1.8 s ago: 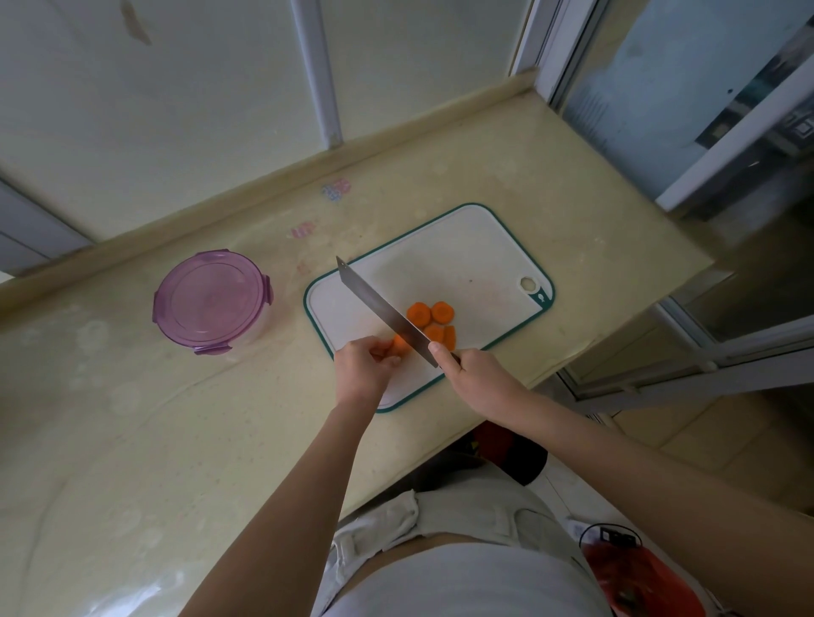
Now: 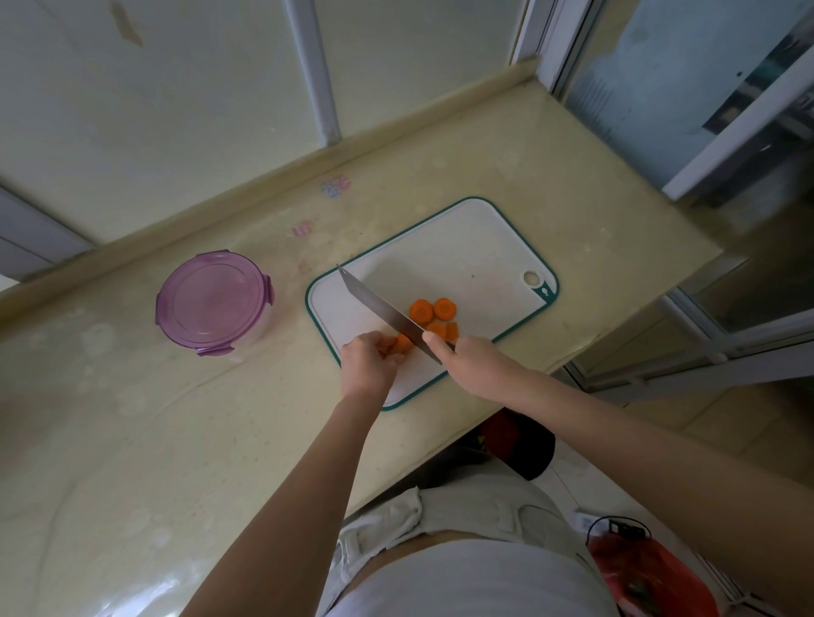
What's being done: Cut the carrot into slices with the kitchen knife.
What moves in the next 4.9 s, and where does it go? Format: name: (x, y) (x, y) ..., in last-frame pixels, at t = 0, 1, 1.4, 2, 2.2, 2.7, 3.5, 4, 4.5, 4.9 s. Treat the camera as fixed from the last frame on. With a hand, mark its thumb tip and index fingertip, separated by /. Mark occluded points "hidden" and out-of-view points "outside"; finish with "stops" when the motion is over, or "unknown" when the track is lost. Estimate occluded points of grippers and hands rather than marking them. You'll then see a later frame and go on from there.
steel kitchen knife: (397, 319) (407, 292) (414, 291) (404, 319) (401, 321) (387, 312) (407, 329) (384, 314) (403, 293) (401, 300)
right hand: (428, 336)/(456, 372) (439, 307)/(462, 350) (447, 313)/(467, 358) (438, 340)/(471, 385) (436, 345)/(467, 389) (416, 330)/(439, 365) (443, 349)/(477, 390) (417, 337)/(432, 370) (434, 314)/(456, 356) (438, 326)/(463, 367)

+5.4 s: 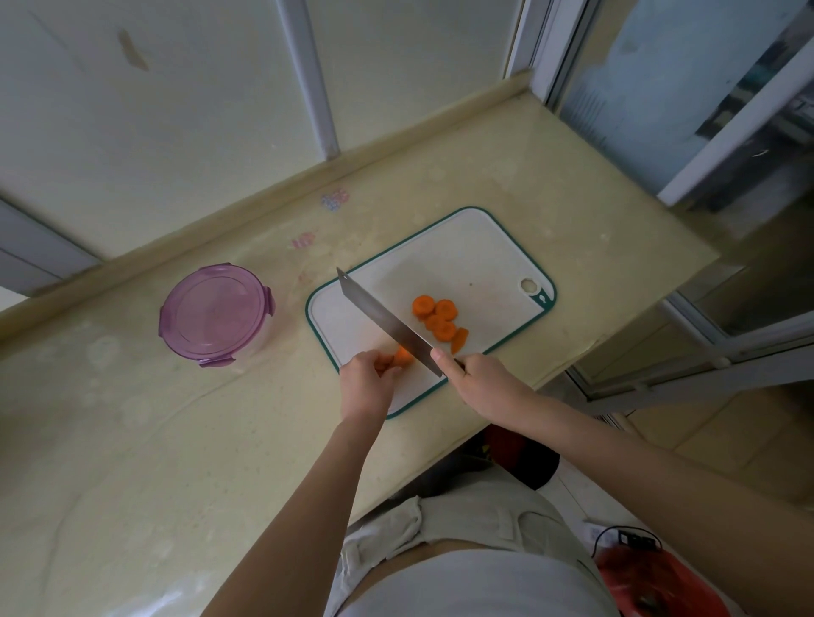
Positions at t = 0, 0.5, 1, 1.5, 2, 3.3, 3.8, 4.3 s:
steel kitchen knife: (393, 326) (391, 329) (375, 320) (400, 334) (377, 325) (393, 333) (385, 328) (379, 320)
right hand: (432, 350)/(464, 391) (427, 351)/(459, 393) (409, 335)/(432, 370) (436, 354)/(473, 389) (410, 345)/(442, 381) (429, 354)/(461, 394) (422, 348)/(448, 384) (410, 332)/(438, 372)

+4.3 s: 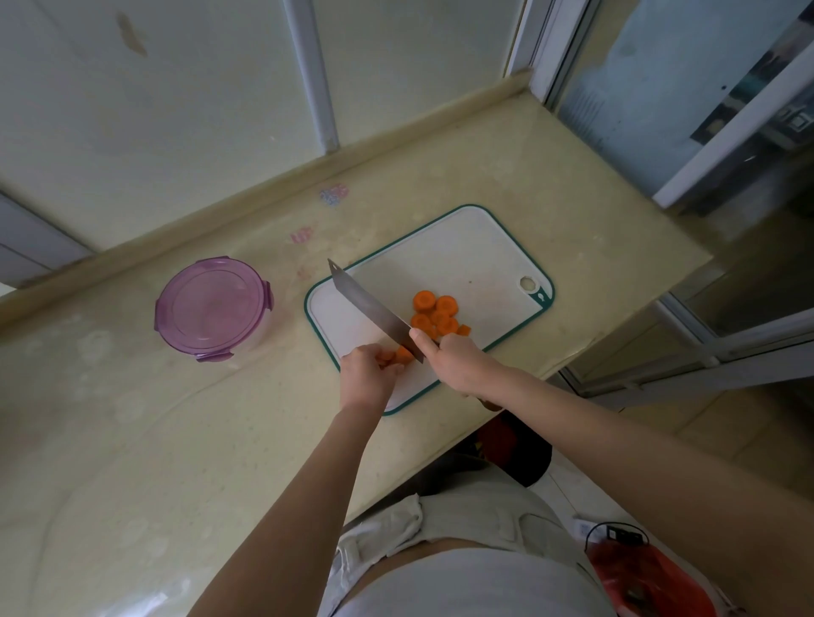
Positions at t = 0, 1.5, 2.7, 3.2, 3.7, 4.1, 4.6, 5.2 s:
steel kitchen knife: (382, 315) (394, 310) (379, 326) (371, 318) (396, 333) (394, 334) (390, 324) (394, 315)
right hand: (412, 328)/(440, 369) (429, 326)/(452, 366) (412, 348)/(440, 388) (406, 336)/(423, 363) (434, 350)/(463, 386) (429, 358)/(455, 391) (428, 340)/(461, 379) (430, 336)/(459, 377)

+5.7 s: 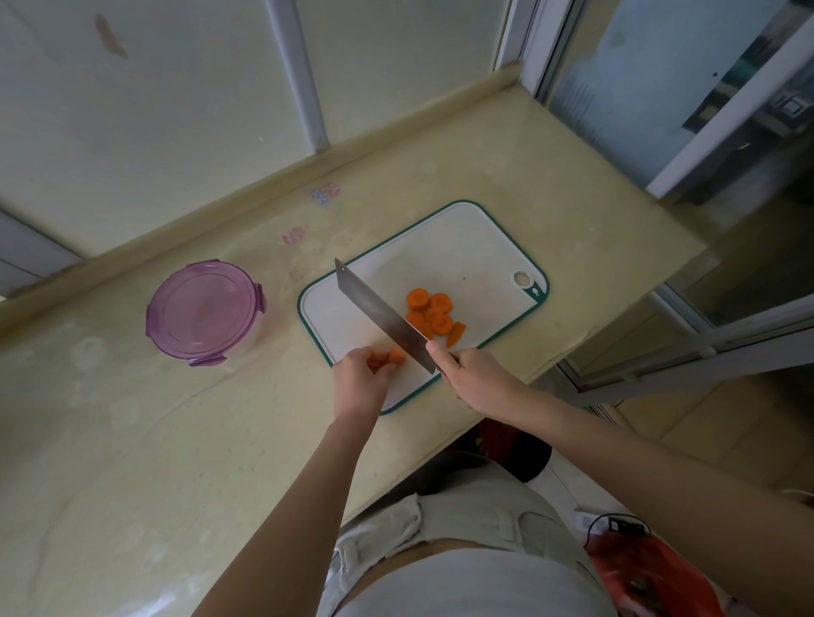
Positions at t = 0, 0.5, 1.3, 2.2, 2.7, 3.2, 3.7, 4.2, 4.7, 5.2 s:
steel kitchen knife: (389, 321) (379, 329) (361, 322) (363, 327) (363, 317) (382, 312) (383, 326) (378, 332) (362, 323) (368, 328)
right hand: (426, 343)/(454, 387) (417, 356)/(443, 398) (430, 357)/(429, 310) (409, 352)/(413, 362) (396, 333)/(429, 368) (417, 335)/(445, 373) (423, 351)/(459, 390) (416, 356)/(450, 394) (416, 353)/(417, 326) (408, 346)/(437, 382)

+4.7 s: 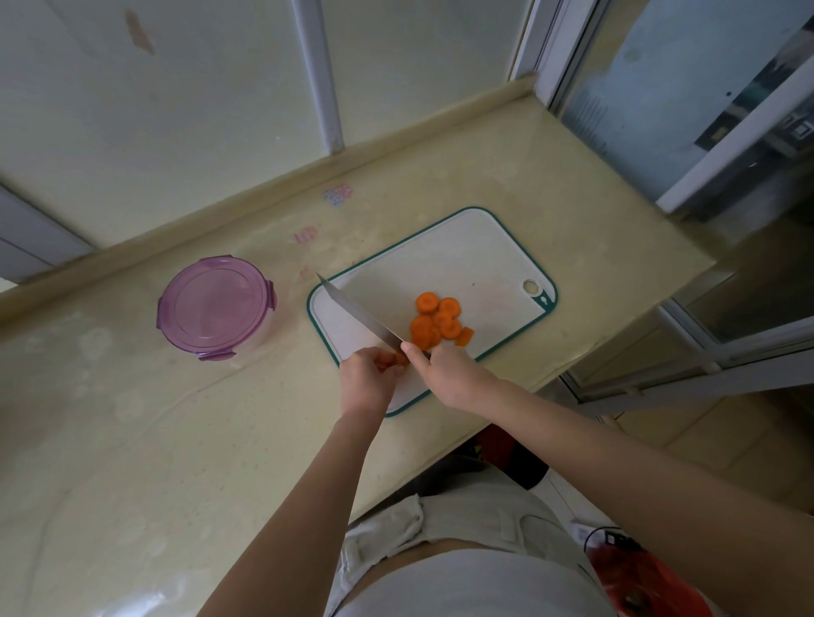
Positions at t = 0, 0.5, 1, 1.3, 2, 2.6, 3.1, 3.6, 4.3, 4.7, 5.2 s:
steel kitchen knife: (371, 324) (379, 329) (376, 332) (384, 330) (399, 321) (395, 327) (387, 326) (383, 320) (382, 325) (388, 323) (391, 327)
right hand: (424, 356)/(426, 329) (418, 349)/(446, 386) (413, 362)/(436, 397) (421, 347)/(452, 382) (432, 346)/(463, 387) (433, 357)/(460, 400) (418, 356)/(444, 395) (417, 342)/(439, 378) (414, 357)/(440, 392) (424, 347)/(453, 386) (426, 351)/(457, 393)

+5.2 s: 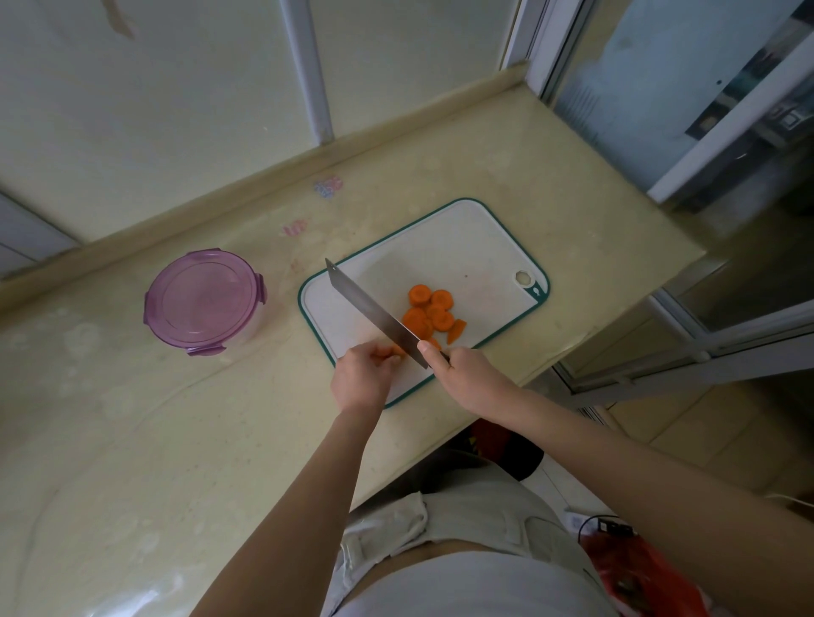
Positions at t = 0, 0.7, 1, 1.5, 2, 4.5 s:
steel kitchen knife: (383, 319) (371, 316) (366, 313) (386, 326) (375, 321) (379, 327)
right hand: (418, 343)/(450, 384) (409, 339)/(417, 369) (399, 336)/(416, 365) (420, 351)/(449, 391) (409, 348)/(437, 383) (414, 354)/(440, 390)

